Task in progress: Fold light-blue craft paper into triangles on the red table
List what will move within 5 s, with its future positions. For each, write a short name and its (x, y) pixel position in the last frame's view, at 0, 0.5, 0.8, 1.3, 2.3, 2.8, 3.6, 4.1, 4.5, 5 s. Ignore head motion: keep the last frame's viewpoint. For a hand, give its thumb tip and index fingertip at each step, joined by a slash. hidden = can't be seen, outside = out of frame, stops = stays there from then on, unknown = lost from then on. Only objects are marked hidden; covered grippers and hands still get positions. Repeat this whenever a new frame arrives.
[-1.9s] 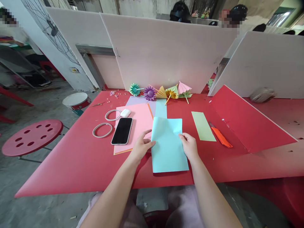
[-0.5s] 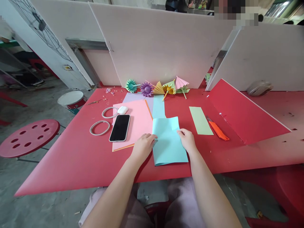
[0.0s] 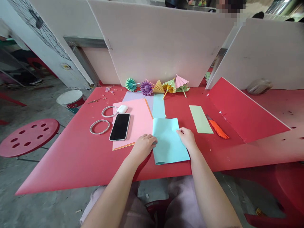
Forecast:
folded light-blue paper sheet: (169, 141) (169, 140) (170, 141) (170, 147) (170, 149) (169, 147) (171, 146) stops
left hand: (154, 143)/(158, 144) (154, 145)/(158, 143) (160, 151)/(159, 153) (179, 162)/(179, 147) unknown
right hand: (177, 130)/(178, 134) (179, 134)/(181, 126) (180, 135)/(179, 128) (172, 132)/(167, 129) (163, 131)/(168, 134) (162, 131)/(167, 133) (156, 129)/(162, 134) (159, 129)/(167, 135) (161, 132)/(167, 137) (159, 130)/(167, 136)

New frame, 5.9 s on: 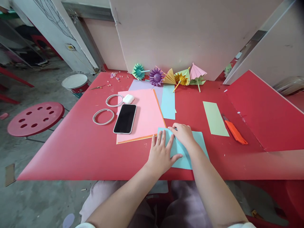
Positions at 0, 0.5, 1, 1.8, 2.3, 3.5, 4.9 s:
right hand: (169, 127)/(173, 132) (169, 126)/(174, 131) (168, 126)/(173, 131) (168, 126)/(172, 131) (168, 126)/(173, 131) (168, 126)/(173, 131) (177, 150)/(175, 140)

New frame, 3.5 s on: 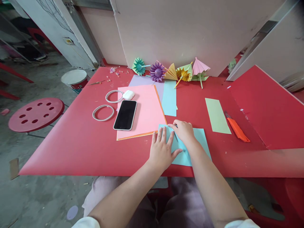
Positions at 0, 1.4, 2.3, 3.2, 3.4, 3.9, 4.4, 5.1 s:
left hand: (182, 149)/(173, 131) (178, 149)/(174, 131) (171, 163)/(174, 131) (152, 151)/(167, 135) (173, 152)/(177, 140) (177, 155)/(177, 140) (179, 157)/(176, 139) (181, 158)/(182, 144)
right hand: (169, 123)/(174, 128) (178, 147)/(175, 137) (175, 160)/(177, 138) (174, 162)/(176, 138) (174, 161)/(175, 138) (176, 160)/(176, 138) (179, 161)/(178, 138) (206, 152)/(209, 139)

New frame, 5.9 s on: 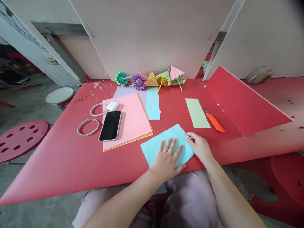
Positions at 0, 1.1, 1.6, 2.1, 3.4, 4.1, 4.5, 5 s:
folded light-blue paper sheet: (167, 148) (167, 146) (168, 146) (168, 146) (170, 147) (174, 148) (180, 146) (186, 143)
right hand: (187, 138)/(185, 134) (187, 136)/(186, 135) (188, 137)/(186, 135) (187, 136)/(186, 135) (196, 165)/(187, 161) (212, 156)/(208, 144) (195, 140)/(193, 130) (210, 143)/(205, 140)

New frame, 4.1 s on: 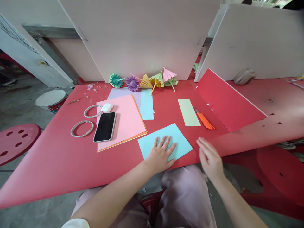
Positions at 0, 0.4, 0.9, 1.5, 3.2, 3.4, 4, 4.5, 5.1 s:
folded light-blue paper sheet: (164, 145) (169, 142) (174, 139) (170, 143) (172, 141) stops
right hand: (200, 151)/(196, 141) (186, 138)/(184, 129) (198, 140)/(195, 138) (203, 143)/(203, 133) outside/(281, 178) (259, 181)/(254, 173) (193, 164)/(186, 153) (195, 163)/(184, 153) (195, 163)/(181, 154)

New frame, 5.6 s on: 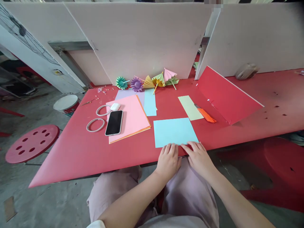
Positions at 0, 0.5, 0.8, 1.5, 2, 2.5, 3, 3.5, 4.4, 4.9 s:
stack of pink and orange paper: (127, 118) (127, 118) (127, 118) (126, 116) (126, 115) (124, 110) (123, 113) (126, 114) (123, 111) (123, 112)
black-screen smartphone: (114, 123) (114, 123) (114, 123) (114, 123) (114, 123) (114, 123) (114, 123) (114, 119) (119, 119) (119, 118)
left hand: (180, 156)/(178, 145) (176, 157)/(174, 146) (156, 146)/(152, 147) (133, 129)/(137, 122) (129, 129)/(135, 124) (129, 125)/(135, 123) (130, 128)/(134, 123) (123, 119)/(111, 110) (124, 119)/(115, 111) (127, 116)/(115, 108)
right hand: (191, 153)/(182, 145) (197, 152)/(189, 144) (202, 151)/(195, 144) (200, 151)/(194, 145) (199, 151)/(194, 145) (199, 152)/(195, 146) (144, 113)/(143, 119) (141, 117)/(142, 117) (139, 114)/(138, 114) (143, 124)/(142, 122)

